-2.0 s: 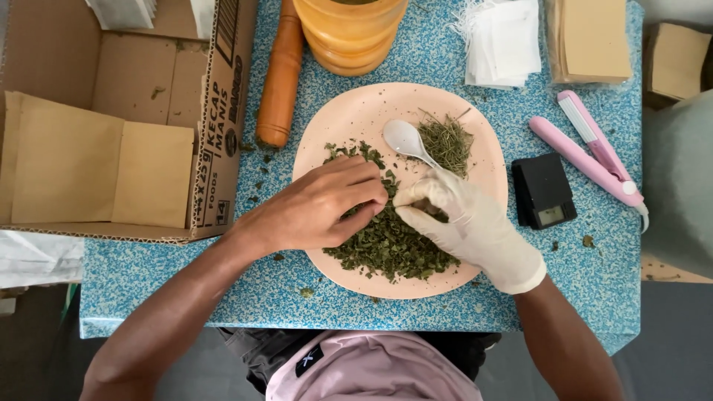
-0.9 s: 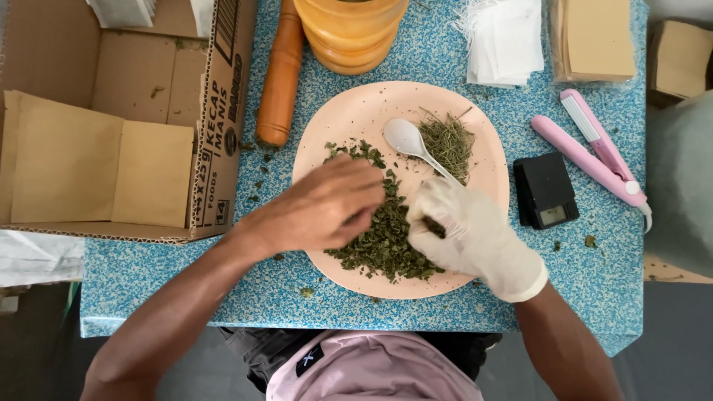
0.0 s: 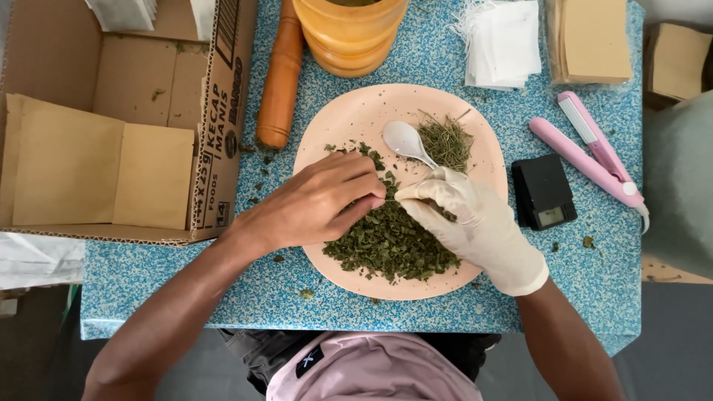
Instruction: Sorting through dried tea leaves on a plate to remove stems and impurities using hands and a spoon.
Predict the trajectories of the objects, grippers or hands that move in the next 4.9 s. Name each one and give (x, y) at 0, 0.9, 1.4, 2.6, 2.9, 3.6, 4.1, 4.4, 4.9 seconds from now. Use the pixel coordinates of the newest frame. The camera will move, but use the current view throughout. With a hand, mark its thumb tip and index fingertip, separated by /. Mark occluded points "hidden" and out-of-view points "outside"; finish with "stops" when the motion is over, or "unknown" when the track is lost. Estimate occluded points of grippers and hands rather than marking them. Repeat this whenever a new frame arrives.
pile of dried green tea leaves: (389, 238) (394, 232) (392, 231) (390, 239) (389, 240) (390, 245) (390, 244) (393, 238) (404, 235)
left hand: (372, 202)/(381, 204) (372, 196)/(374, 190) (367, 186)/(369, 184) (386, 219)/(393, 210) (387, 216)/(393, 211) (393, 225)/(399, 221) (389, 213)/(393, 214) (390, 207)/(392, 207) (392, 232)/(396, 225)
right hand: (398, 206)/(402, 196) (458, 156)/(456, 147) (473, 153)/(460, 127) (414, 212)/(407, 195) (409, 234)/(414, 219) (404, 227)/(408, 221) (400, 230)/(413, 211) (412, 205)/(412, 199) (449, 167)/(457, 157)

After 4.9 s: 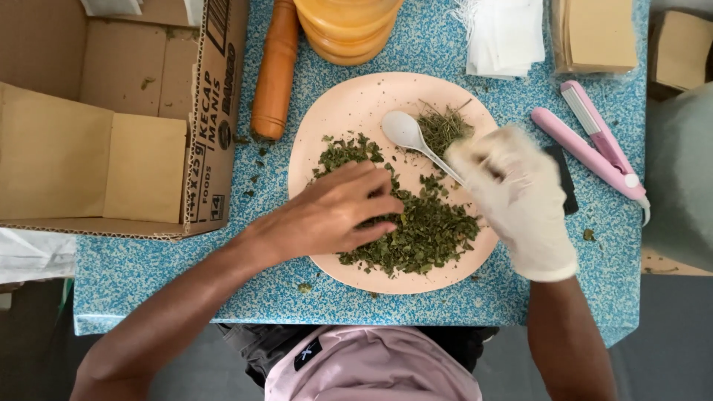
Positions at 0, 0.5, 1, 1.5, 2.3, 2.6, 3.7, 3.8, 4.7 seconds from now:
pile of dried green tea leaves: (403, 228) (395, 227) (394, 240) (394, 237) (393, 235) (398, 227) (389, 224) (388, 224) (392, 234)
left hand: (391, 226)/(395, 218) (378, 213)/(381, 214) (395, 229)/(397, 221) (391, 226)/(378, 215) (383, 210)/(396, 211) (382, 208)/(380, 209) (373, 176)/(377, 171) (373, 179)/(383, 173) (379, 228)/(386, 225)
right hand: (449, 158)/(457, 148) (433, 230)/(427, 222) (409, 224)/(409, 215) (410, 213)/(412, 206) (403, 209)/(404, 198) (434, 174)/(433, 170) (451, 238)/(439, 223) (439, 240)/(432, 223) (425, 256)/(425, 227)

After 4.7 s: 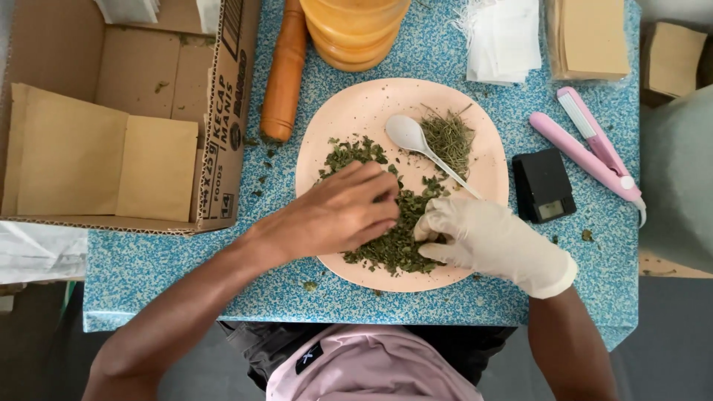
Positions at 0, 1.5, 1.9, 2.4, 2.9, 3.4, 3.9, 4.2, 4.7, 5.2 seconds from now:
pile of dried green tea leaves: (396, 232) (400, 238) (398, 237) (399, 237) (390, 220) (371, 219) (385, 226) (367, 217) (365, 216) (355, 218)
left hand: (383, 225)/(390, 223) (394, 220)/(402, 218) (393, 213)/(401, 215) (392, 214)/(400, 218) (359, 152)/(364, 148) (358, 156)/(352, 152) (380, 206)/(388, 198) (361, 167)/(375, 148) (350, 148)/(349, 149) (349, 140)/(353, 141)
right hand: (428, 254)/(427, 226) (416, 214)/(416, 209) (409, 213)/(412, 204) (407, 215)/(411, 202) (482, 141)/(483, 134) (395, 225)/(395, 215) (416, 193)/(424, 181) (390, 217)/(379, 193) (394, 213)/(378, 198) (363, 211)/(359, 200)

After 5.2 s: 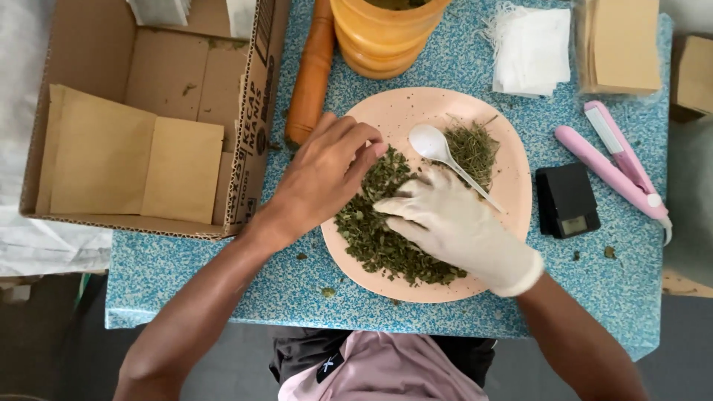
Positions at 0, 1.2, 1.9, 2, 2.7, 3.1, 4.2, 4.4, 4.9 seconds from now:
pile of dried green tea leaves: (379, 229) (395, 237) (401, 239) (401, 239) (411, 235) stops
left hand: (379, 153)/(382, 153) (373, 196)/(378, 197) (394, 194)/(398, 200) (394, 195)/(397, 199) (399, 189)/(388, 178) (390, 195)/(393, 193) stops
right hand: (386, 222)/(381, 210) (411, 216)/(421, 203) (416, 201)/(419, 196) (415, 200)/(419, 197) (470, 166)/(473, 169) (416, 189)/(413, 180) (493, 152)/(496, 131) (452, 167)/(448, 161) (438, 187)/(440, 180)

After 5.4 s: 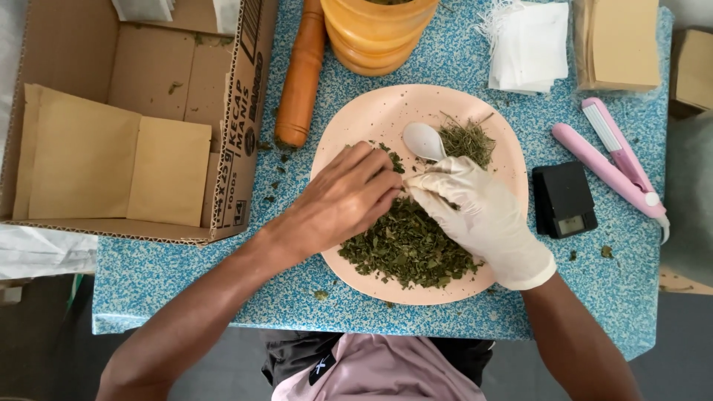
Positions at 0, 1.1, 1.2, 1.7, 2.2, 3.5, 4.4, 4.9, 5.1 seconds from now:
left hand: (394, 193)/(397, 190) (373, 185)/(382, 189) (370, 183)/(380, 186) (384, 191)/(390, 195) (376, 182)/(381, 185) (364, 180)/(359, 173) (395, 186)/(388, 187) (372, 164)/(367, 165) (385, 183)/(369, 185)
right hand: (413, 186)/(413, 185) (406, 191)/(404, 185) (399, 191)/(402, 184) (409, 194)/(417, 189) (406, 210)/(413, 208) (480, 152)/(479, 125) (400, 192)/(397, 180) (444, 166)/(444, 158) (474, 151)/(490, 146)

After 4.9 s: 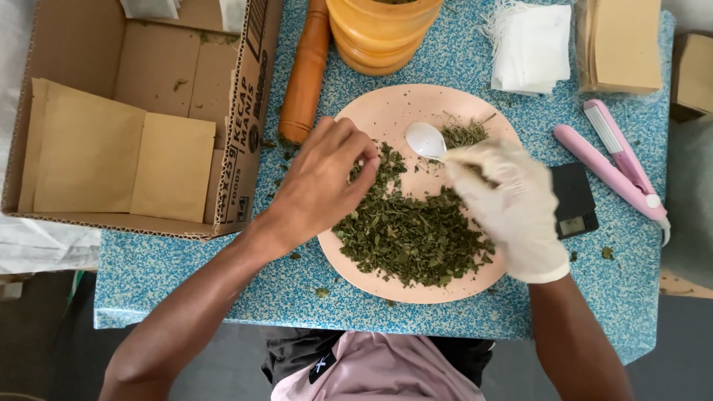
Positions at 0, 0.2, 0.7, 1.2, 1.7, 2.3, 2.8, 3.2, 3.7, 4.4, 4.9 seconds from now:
left hand: (376, 162)/(371, 163) (389, 181)/(372, 183) (399, 210)/(397, 203) (387, 201)/(389, 200) (400, 211)/(404, 199) (389, 191)/(390, 184) (394, 205)/(392, 194) (384, 200)/(396, 195) (403, 207)/(412, 204) (366, 173)/(389, 165) (381, 193)/(386, 185)
right hand: (448, 165)/(448, 157) (478, 150)/(493, 146) (424, 199)/(420, 192) (420, 205)/(418, 194) (417, 206)/(420, 196) (509, 149)/(502, 121) (424, 239)/(416, 208) (424, 215)/(417, 203) (409, 207)/(414, 200) (497, 151)/(493, 125) (427, 249)/(413, 223)

